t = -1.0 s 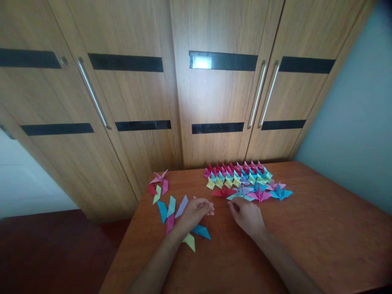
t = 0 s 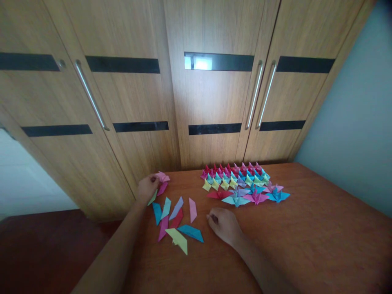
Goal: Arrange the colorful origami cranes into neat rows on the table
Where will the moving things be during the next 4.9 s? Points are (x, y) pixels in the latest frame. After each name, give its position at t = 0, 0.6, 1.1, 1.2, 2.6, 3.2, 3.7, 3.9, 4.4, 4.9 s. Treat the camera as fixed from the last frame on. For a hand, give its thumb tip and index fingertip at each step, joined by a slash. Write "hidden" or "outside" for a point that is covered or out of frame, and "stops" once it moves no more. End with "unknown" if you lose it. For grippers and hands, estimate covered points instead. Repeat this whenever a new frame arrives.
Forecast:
light pink origami crane: (176, 192) (212, 216) (213, 212) (214, 210) (212, 213) (211, 208) (207, 204) (211, 210) (215, 205) (215, 202)
right hand: (210, 215)/(213, 222) (223, 201)/(219, 212) (218, 204)/(221, 211) (219, 203)/(222, 208) (221, 211)/(220, 216) (227, 203)/(230, 211) (217, 213)/(218, 219) (215, 218)/(213, 221) (221, 212)/(220, 215) (221, 206)/(223, 211)

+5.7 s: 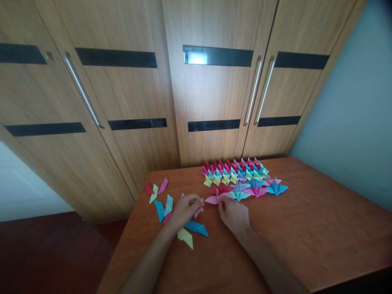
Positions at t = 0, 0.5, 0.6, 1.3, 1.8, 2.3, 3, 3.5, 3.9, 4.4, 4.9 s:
yellow origami boat: (186, 237) (186, 237) (186, 237) (186, 237) (186, 237) (186, 237) (188, 240) (189, 247) (187, 247) (196, 242) (220, 241)
left hand: (203, 199)/(203, 206) (203, 201)/(203, 207) (203, 201)/(203, 207) (203, 203)/(204, 207) (203, 203)/(204, 207) (198, 200)/(200, 203) (180, 241)/(188, 231) (183, 254)/(189, 247) (178, 251)/(184, 244) (193, 235)/(197, 229) (217, 242)/(219, 232)
right hand: (222, 202)/(224, 206) (223, 202)/(224, 206) (223, 201)/(224, 206) (223, 201)/(224, 206) (222, 201)/(224, 206) (220, 211)/(222, 219) (220, 217)/(222, 224) (221, 218)/(222, 224) (221, 218)/(222, 224) (213, 229)/(210, 235) (225, 236)/(224, 241)

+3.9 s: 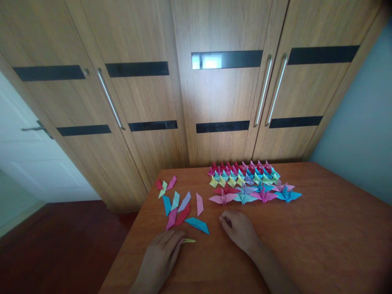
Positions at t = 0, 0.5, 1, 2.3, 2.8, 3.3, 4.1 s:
yellow origami boat: (188, 241) (196, 237) (220, 239) (230, 208) stops
left hand: (180, 243)/(186, 237) (193, 230)/(198, 224) (216, 239)/(219, 231) (239, 234)/(243, 221) (237, 238)/(243, 224) (201, 231)/(214, 216) (192, 235)/(199, 232)
right hand: (224, 218)/(225, 225) (213, 226)/(211, 233) (224, 235)/(223, 240) (249, 225)/(242, 221) (250, 225)/(242, 221) (249, 225)/(243, 222) (249, 225)/(243, 224)

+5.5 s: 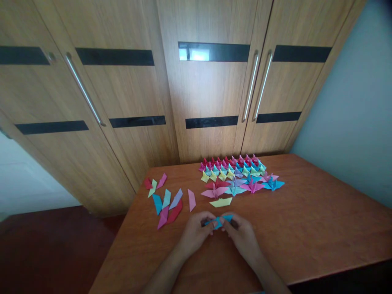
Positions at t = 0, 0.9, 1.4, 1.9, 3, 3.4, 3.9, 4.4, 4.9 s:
blue origami boat: (218, 222) (245, 201) stops
light pink origami boat: (192, 200) (192, 200) (192, 200) (192, 200) (193, 198) (203, 211) (217, 227) (222, 226) (270, 199)
left hand: (218, 223)/(218, 226) (215, 229)/(219, 231) (215, 229)/(219, 232) (212, 226)/(218, 227) (186, 204)/(192, 191) (200, 215)/(202, 203) (217, 231)/(218, 236) (216, 227)/(218, 235) (216, 233)/(221, 238)
right hand: (223, 219)/(221, 223) (251, 199)/(257, 196) (250, 197)/(256, 197) (244, 203)/(246, 198) (231, 218)/(227, 213) (222, 218)/(220, 218) (219, 226)/(218, 231) (227, 219)/(226, 228) (274, 196)/(274, 198)

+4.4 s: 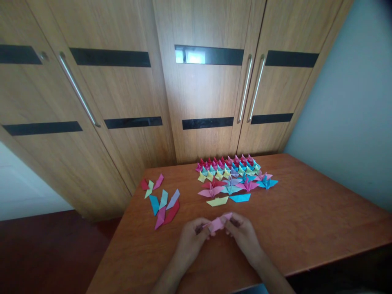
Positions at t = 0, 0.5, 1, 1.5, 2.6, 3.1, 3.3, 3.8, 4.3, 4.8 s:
light pink origami boat: (218, 224) (264, 196) stops
magenta origami boat: (160, 217) (160, 217) (160, 217) (160, 217) (161, 216) (159, 214) (158, 215) (174, 211) (218, 229) (226, 226)
left hand: (212, 225)/(215, 233) (213, 231)/(217, 236) (211, 235)/(218, 230) (211, 237)/(218, 230) (160, 218)/(156, 219) (157, 220)/(157, 217) (156, 220)/(157, 214) (170, 218)/(171, 216) (215, 232)/(217, 233) (217, 233)/(218, 238)
right hand: (224, 217)/(223, 226) (268, 194)/(268, 196) (265, 193)/(271, 196) (265, 193)/(268, 195) (220, 229)/(220, 234) (221, 228)/(222, 233) (221, 228)/(221, 232) (220, 226)/(221, 231) (222, 226)/(220, 225) (233, 219)/(233, 222)

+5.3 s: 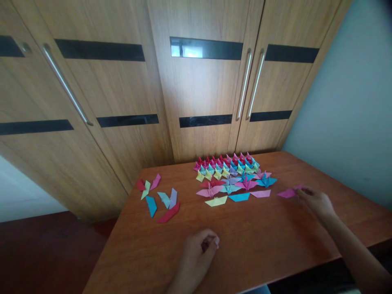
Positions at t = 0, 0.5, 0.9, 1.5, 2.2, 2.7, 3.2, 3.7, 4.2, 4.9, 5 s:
magenta origami boat: (288, 193) (283, 192) stops
red origami boat: (170, 213) (170, 213) (170, 213) (170, 213) (172, 213) (171, 217) (193, 219) (220, 231) (279, 202) (274, 199) (274, 198)
left hand: (217, 239)/(220, 248) (216, 241)/(219, 248) (216, 241)/(219, 248) (202, 232)/(207, 234) (170, 217)/(170, 214) (170, 222)/(171, 212) (194, 222)/(196, 222) (221, 233)/(223, 237) (219, 244)/(221, 251) stops

